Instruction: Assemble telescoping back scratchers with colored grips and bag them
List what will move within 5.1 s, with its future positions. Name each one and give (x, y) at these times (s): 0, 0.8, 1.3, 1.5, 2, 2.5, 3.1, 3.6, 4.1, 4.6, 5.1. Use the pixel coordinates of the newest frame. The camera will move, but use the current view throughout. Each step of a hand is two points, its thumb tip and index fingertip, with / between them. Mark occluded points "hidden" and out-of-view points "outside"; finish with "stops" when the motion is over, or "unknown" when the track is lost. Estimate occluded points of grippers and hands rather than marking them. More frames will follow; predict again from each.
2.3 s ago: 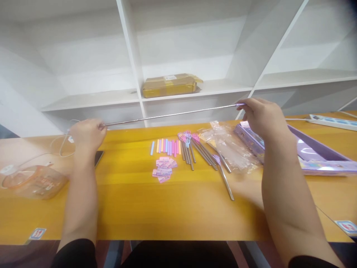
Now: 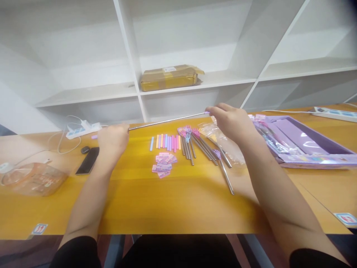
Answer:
purple telescoping back scratcher: (159, 123) (158, 135) (155, 147) (156, 147) (156, 146) (158, 143) (158, 138) (158, 125) (166, 115) (166, 117) (166, 118)
left hand: (121, 131)/(123, 135) (141, 137)/(143, 143) (152, 147)/(154, 151) (151, 147)/(154, 151) (151, 146)/(154, 151) (153, 138)/(153, 145) (146, 134)/(146, 142) (127, 123)/(128, 133) (102, 124)/(104, 130) (108, 126)/(109, 130) (111, 126)/(111, 130)
right hand: (220, 116)/(206, 111) (198, 130)/(186, 128) (177, 145)/(169, 145) (176, 145)/(169, 145) (177, 148)/(173, 149) (180, 146)/(177, 149) (187, 139)/(177, 139) (205, 121)/(194, 121) (244, 105)/(236, 105) (230, 112)/(227, 111) (231, 113)/(227, 113)

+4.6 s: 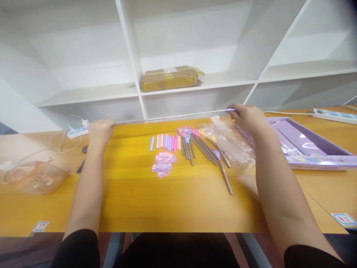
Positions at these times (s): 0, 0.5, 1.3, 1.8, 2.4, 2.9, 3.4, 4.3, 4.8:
purple telescoping back scratcher: (166, 118) (167, 119) (171, 116) (170, 118) (170, 120) (165, 135) (165, 146) stops
left hand: (109, 126)/(111, 130) (112, 126)/(112, 130) (113, 125)/(111, 127) (113, 124)/(110, 128) (114, 126)/(113, 130) (143, 137)/(143, 141) (154, 148)/(155, 151) (158, 147)/(157, 149) (158, 148)/(157, 149)
right hand: (230, 113)/(227, 112) (231, 114)/(227, 113) (243, 112)/(237, 108) (236, 113)/(232, 111) (228, 108)/(228, 115) (191, 130)/(192, 131) (178, 143)/(179, 142) (174, 146)/(178, 145) (174, 147)/(178, 147)

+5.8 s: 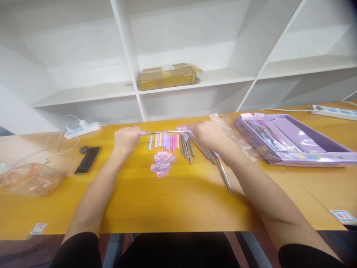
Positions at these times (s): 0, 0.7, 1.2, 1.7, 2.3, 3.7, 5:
purple telescoping back scratcher: (162, 132) (171, 116) (173, 117) (172, 118) (174, 118) (179, 119) (170, 137)
left hand: (136, 130)/(135, 138) (98, 120)/(96, 129) (103, 126)/(99, 130) (102, 126)/(99, 130) (105, 127)/(101, 131) (110, 127)/(108, 133) (146, 140)/(144, 145)
right hand: (188, 131)/(193, 134) (241, 102)/(254, 110) (241, 104)/(249, 111) (240, 105)/(247, 112) (242, 105)/(249, 112) (243, 105)/(249, 113) (193, 131)/(194, 133)

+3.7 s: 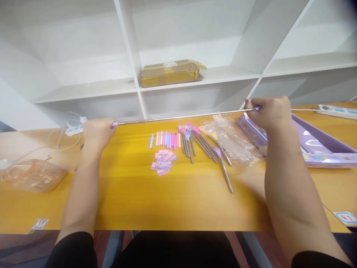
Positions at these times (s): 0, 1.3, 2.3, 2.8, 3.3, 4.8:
purple telescoping back scratcher: (181, 117) (171, 135) (159, 138) (158, 135) (158, 134) (178, 130)
clear plastic sleeve bag: hidden hidden hidden (233, 142) (236, 137) (160, 111)
left hand: (111, 124)/(109, 131) (147, 138)/(145, 142) (159, 144)/(155, 146) (152, 141)/(153, 140) (153, 141)/(156, 135) (183, 154)/(180, 157)
right hand: (248, 103)/(253, 112) (195, 129)/(196, 131) (194, 136)/(196, 127) (223, 143)/(228, 140) (237, 122)/(237, 125) (173, 136)/(176, 142)

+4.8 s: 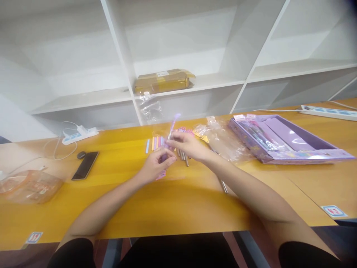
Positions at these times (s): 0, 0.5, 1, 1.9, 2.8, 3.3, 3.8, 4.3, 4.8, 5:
purple telescoping back scratcher: (170, 136) (168, 147) (173, 141) (171, 145) (143, 133) (142, 132) (140, 134) (141, 131) (147, 127) (145, 126)
clear plastic sleeve bag: (152, 119) (107, 110) (82, 120) (102, 119) (98, 116) (104, 114) (123, 125) (134, 124) (143, 121) (141, 121)
left hand: (176, 158)/(173, 161) (154, 139)/(148, 138) (140, 131)/(135, 131) (151, 138)/(149, 136) (135, 128)/(137, 128) (150, 136)/(152, 135) (157, 139)/(158, 139) (166, 147)/(167, 145) (164, 147)/(165, 142) (160, 143)/(162, 141)
right hand: (165, 141)/(169, 147) (172, 147)/(178, 158) (176, 140)/(182, 152) (171, 144)/(180, 155) (169, 144)/(172, 152) (165, 147)/(166, 147) (169, 149)/(164, 142) (168, 151)/(162, 153) (166, 154)/(158, 152) (166, 163)/(162, 151)

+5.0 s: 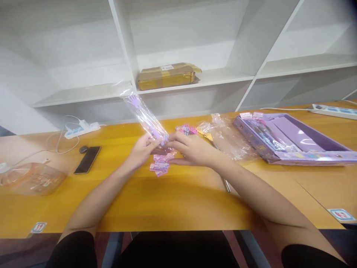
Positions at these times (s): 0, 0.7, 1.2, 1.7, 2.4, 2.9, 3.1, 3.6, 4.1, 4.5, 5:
purple telescoping back scratcher: (148, 121) (154, 126) (156, 125) (157, 124) (157, 122) (156, 122) (153, 122) (154, 125) (156, 124) (159, 131) (159, 165)
clear plastic sleeve bag: (144, 116) (151, 118) (153, 118) (153, 117) (151, 112) (151, 114) (149, 114) (149, 115) (152, 117) (155, 123) (158, 157)
left hand: (164, 139)/(165, 137) (169, 147)/(172, 144) (169, 149)/(172, 149) (168, 148)/(173, 147) (170, 147)/(173, 143) (170, 149)/(172, 143) (171, 150)/(171, 144) (170, 150)/(169, 147) (167, 147)/(170, 147) (158, 142)/(160, 133) (154, 134)/(151, 130)
right hand: (169, 159)/(165, 147) (172, 150)/(170, 151) (169, 150)/(170, 147) (169, 149)/(169, 144) (168, 146)/(172, 136) (165, 149)/(174, 153) (165, 145)/(172, 154) (167, 142)/(173, 154) (170, 143)/(176, 154) (173, 156)/(178, 162) (172, 188)/(171, 193)

